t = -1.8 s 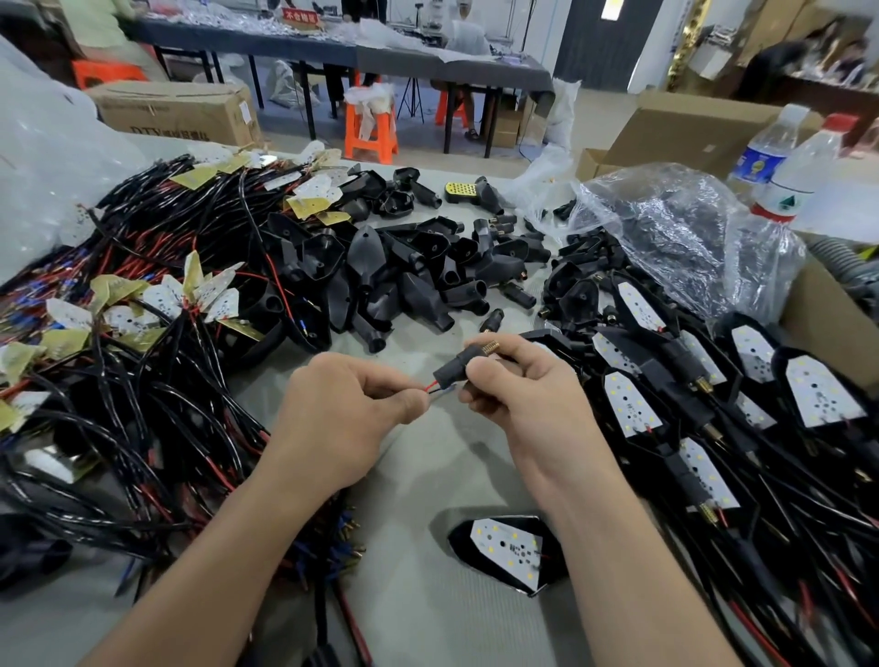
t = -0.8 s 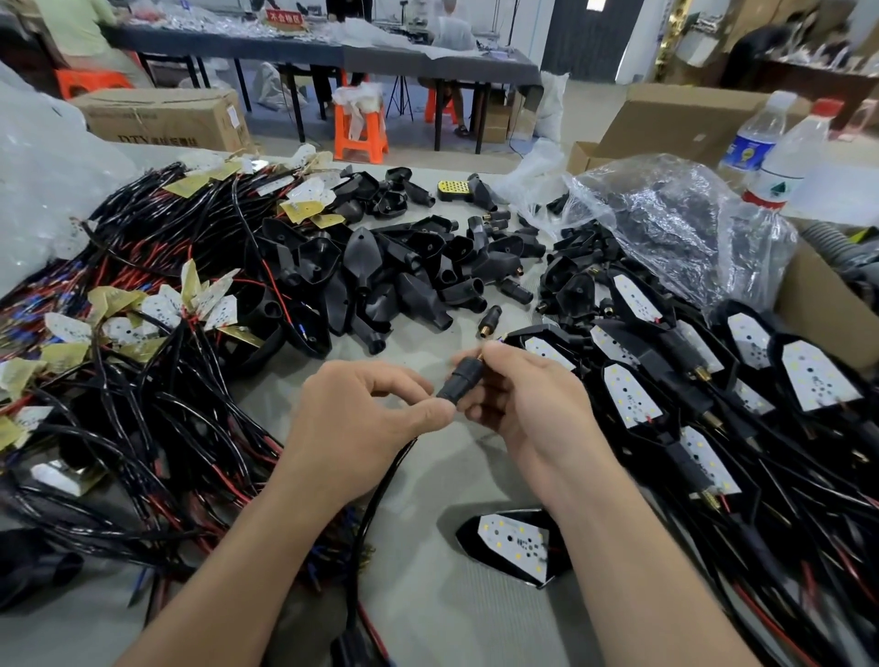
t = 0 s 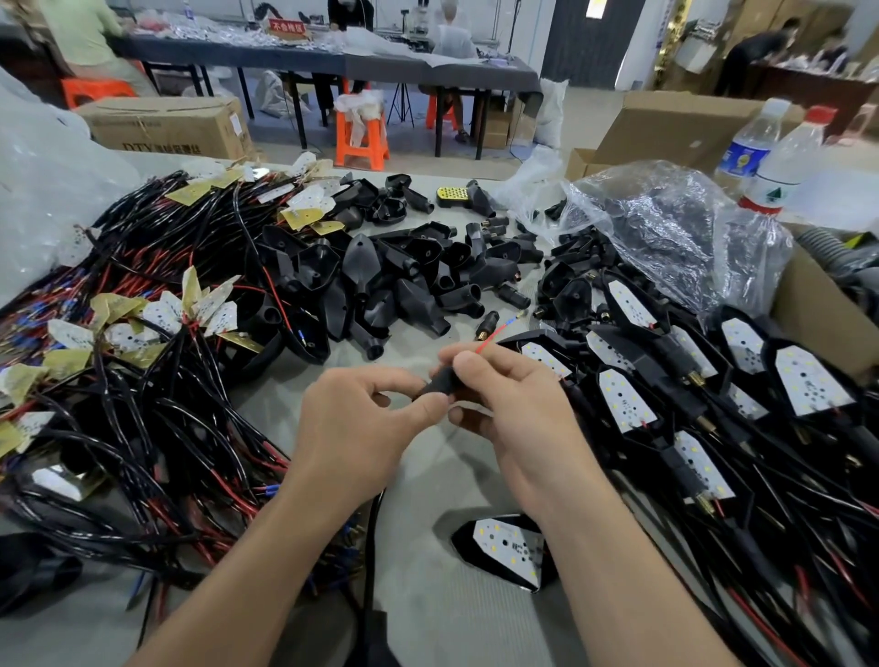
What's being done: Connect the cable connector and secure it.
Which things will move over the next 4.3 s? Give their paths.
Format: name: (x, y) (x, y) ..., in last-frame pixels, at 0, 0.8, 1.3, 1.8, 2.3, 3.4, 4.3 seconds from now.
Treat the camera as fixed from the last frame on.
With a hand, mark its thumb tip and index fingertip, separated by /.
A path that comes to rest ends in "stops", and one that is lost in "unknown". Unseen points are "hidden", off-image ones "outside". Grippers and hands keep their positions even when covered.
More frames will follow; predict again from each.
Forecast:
black connector stem with brass tip: (442, 384) (420, 394) (419, 396) (443, 393) (472, 382) (475, 384) (469, 371)
black mirror housing with LED board and cable: (371, 644) (347, 648) (358, 643) (362, 646) (366, 648) (370, 655) (379, 657)
left hand: (447, 394)/(439, 391) (414, 381)/(441, 364) (383, 388)/(393, 358) (421, 390)/(441, 387) (442, 375)/(460, 381) (364, 341)/(392, 350) (434, 388)/(436, 386)
right hand: (456, 357)/(439, 359) (443, 374)/(416, 363) (445, 379)/(422, 369) (464, 371)/(442, 369) (490, 354)/(472, 350) (498, 360)/(480, 351) (497, 351)/(481, 344)

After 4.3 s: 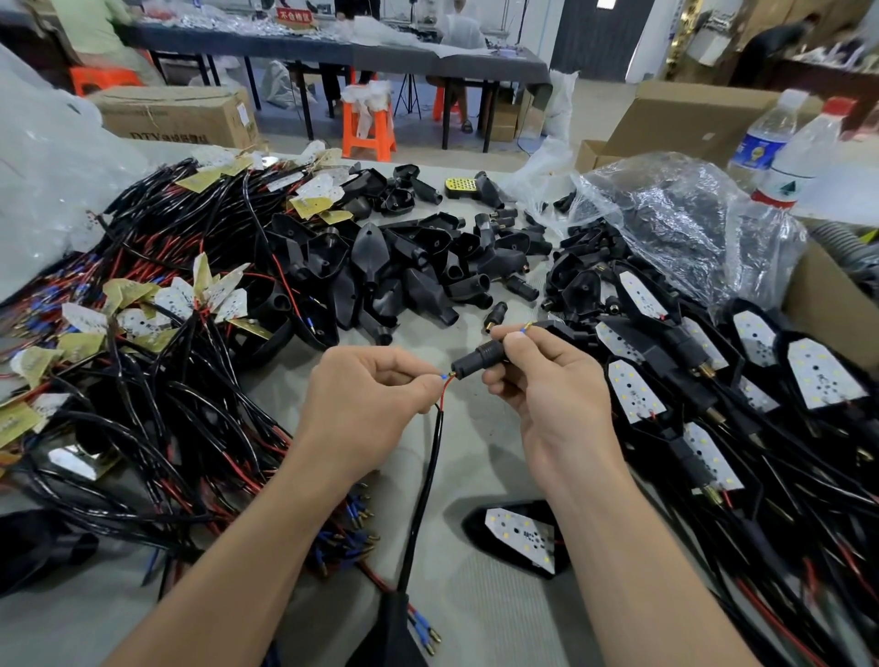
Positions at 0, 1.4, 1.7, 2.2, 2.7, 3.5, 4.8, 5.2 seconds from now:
black connector stem with brass tip: (478, 360) (469, 360) (459, 362) (469, 363) (465, 367) (472, 384) (453, 362) (482, 414)
black mirror housing with LED board and cable: (389, 637) (391, 627) (391, 621) (390, 616) (392, 619) (376, 625) (415, 622) (395, 623)
left hand: (443, 376)/(445, 374) (446, 370)/(442, 348) (443, 387)/(435, 346) (453, 386)/(448, 400) (474, 385)/(479, 371) (469, 403)/(467, 388) (441, 375)/(467, 374) (479, 428)/(494, 436)
right hand: (507, 341)/(490, 333) (497, 342)/(486, 335) (484, 342)/(473, 336) (492, 341)/(482, 334) (483, 341)/(466, 349) (515, 329)/(500, 340) (551, 305)/(531, 317) (625, 295)/(604, 299)

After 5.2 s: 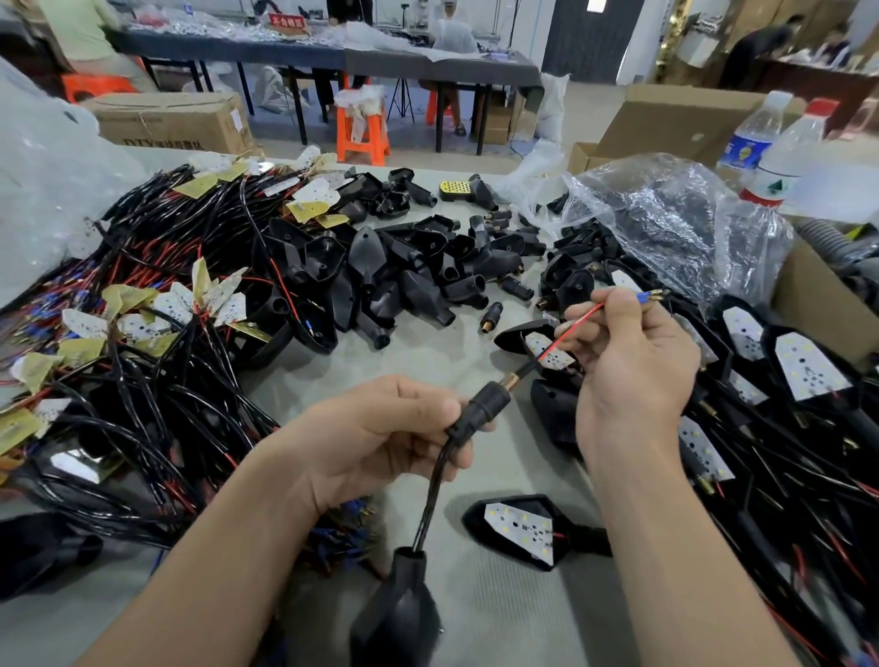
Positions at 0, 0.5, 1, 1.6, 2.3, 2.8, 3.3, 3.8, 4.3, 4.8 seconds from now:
black connector stem with brass tip: (479, 410) (463, 382) (477, 405) (516, 337) (498, 348) (482, 360) (498, 350) (496, 352) (484, 349) (500, 331)
black mirror housing with LED board and cable: (397, 616) (402, 565) (397, 494) (436, 374) (420, 367) (424, 373) (432, 351) (433, 353) (423, 357) (430, 330)
left hand: (476, 423)/(491, 431) (456, 407)/(472, 398) (461, 433)/(471, 440) (443, 410)/(448, 347) (400, 325)/(419, 392) (401, 335)/(409, 411) (426, 358)/(388, 311) (425, 347)/(414, 328) (416, 354)/(422, 356) (386, 314)/(423, 341)
right hand: (617, 293)/(596, 297) (508, 312)/(486, 312) (566, 293)/(556, 298) (526, 315)/(526, 337) (495, 351)/(496, 332) (471, 354)/(471, 357) (488, 344)/(487, 337) (484, 343)/(490, 337) (478, 338)/(501, 389) (510, 365)/(479, 312)

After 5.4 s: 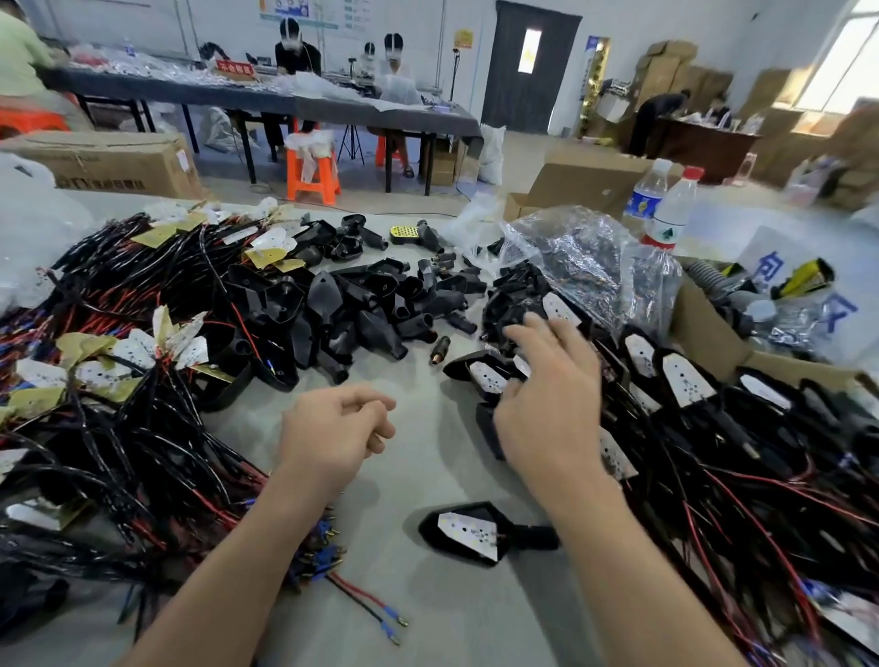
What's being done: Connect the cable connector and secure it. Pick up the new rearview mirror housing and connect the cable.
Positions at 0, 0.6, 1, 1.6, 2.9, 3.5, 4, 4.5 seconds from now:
black mirror housing shell: hidden (368, 330) (354, 357) (313, 360) (104, 320) (134, 312) (120, 317) (119, 314)
black cable with white LED board: hidden hidden hidden hidden (261, 402) (276, 334) (282, 334) (336, 299)
black mirror housing shell: hidden hidden (391, 358) (354, 399) hidden (338, 408) stops
left hand: (373, 413)/(396, 407) (326, 391)/(306, 354) (329, 388)/(328, 358) (329, 375)/(338, 359) (135, 331)/(128, 322) (169, 329)/(138, 294) (138, 325)/(120, 311) (137, 326)/(115, 304)
right hand: (519, 388)/(512, 328) (390, 349)/(399, 295) (385, 366)/(385, 351) (351, 409)/(353, 410) (292, 400)/(299, 429) (310, 342)/(316, 370) (316, 343)/(314, 382) (377, 322)/(354, 331)

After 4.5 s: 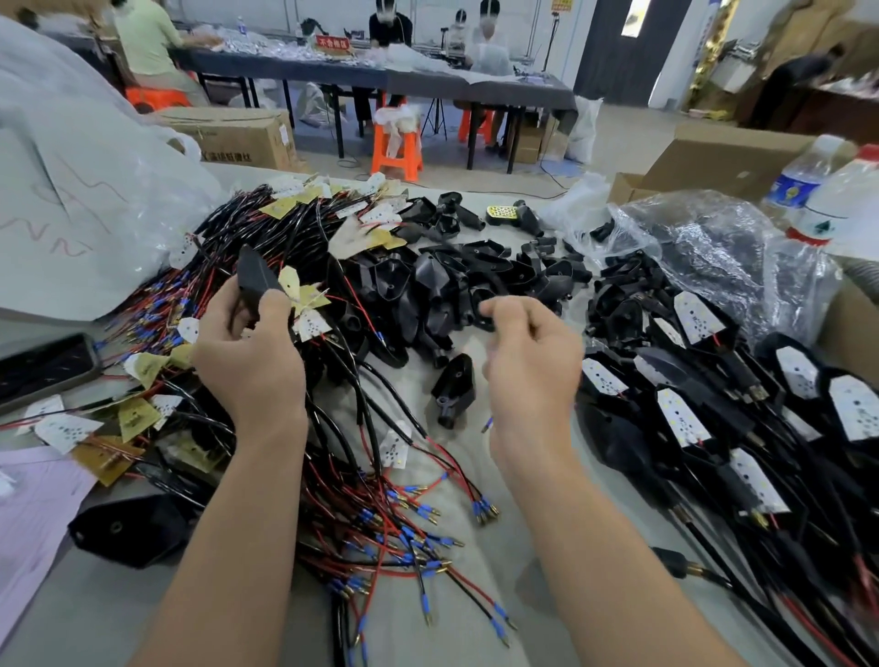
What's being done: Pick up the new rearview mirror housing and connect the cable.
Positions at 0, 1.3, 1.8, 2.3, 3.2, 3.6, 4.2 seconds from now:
black mirror housing shell: (257, 281) (333, 341) (451, 383) (485, 380) (502, 393) (485, 391) (481, 403)
black cable with white LED board: (460, 282) (462, 423) (558, 258) (583, 339) (570, 354) (550, 350) (521, 361)
left hand: (274, 294)/(255, 271) (315, 307)/(354, 298) (457, 344)/(491, 340) (494, 370)/(510, 346) (502, 372)/(528, 354) (466, 374)/(503, 363) (451, 380)/(493, 380)
right hand: (498, 309)/(476, 316) (550, 472)/(532, 487) (572, 371)/(569, 354) (504, 382)/(518, 379) (480, 412)/(496, 422) (535, 369)/(535, 379) (553, 363)/(536, 328)

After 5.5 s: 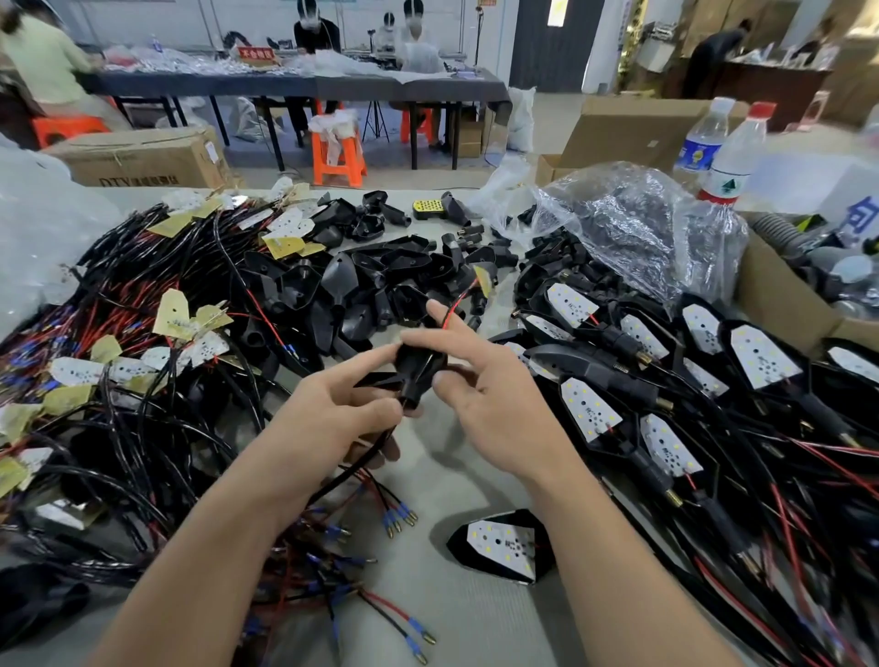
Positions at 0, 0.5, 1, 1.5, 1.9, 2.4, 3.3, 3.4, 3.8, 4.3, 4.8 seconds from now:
black mirror housing shell: (419, 366) (435, 347) (500, 331) (421, 360) (390, 357) (378, 357) (395, 389) (398, 394) (392, 385) (399, 400) (238, 342)
black cable with white LED board: (378, 443) (338, 442) (367, 423) (449, 498) (447, 504) (460, 501) (431, 523) (433, 523) (433, 531) (449, 566) (400, 420)
left hand: (402, 403)/(403, 339) (397, 404)/(417, 342) (360, 427)/(396, 406) (410, 380)/(426, 361) (396, 375)/(409, 354) (371, 363)/(390, 351) (411, 398)/(429, 365) (415, 405)/(431, 368) (410, 401)/(424, 345) (395, 391)/(418, 360) (235, 338)/(237, 334)
right hand: (442, 376)/(401, 325) (431, 345)/(469, 281) (508, 315)/(499, 297) (437, 344)/(419, 368) (419, 369)/(414, 378) (434, 382)/(424, 398) (423, 369)/(433, 353) (427, 363)/(426, 350) (411, 366)/(408, 371) (411, 390)/(437, 400) (378, 444)/(398, 435)

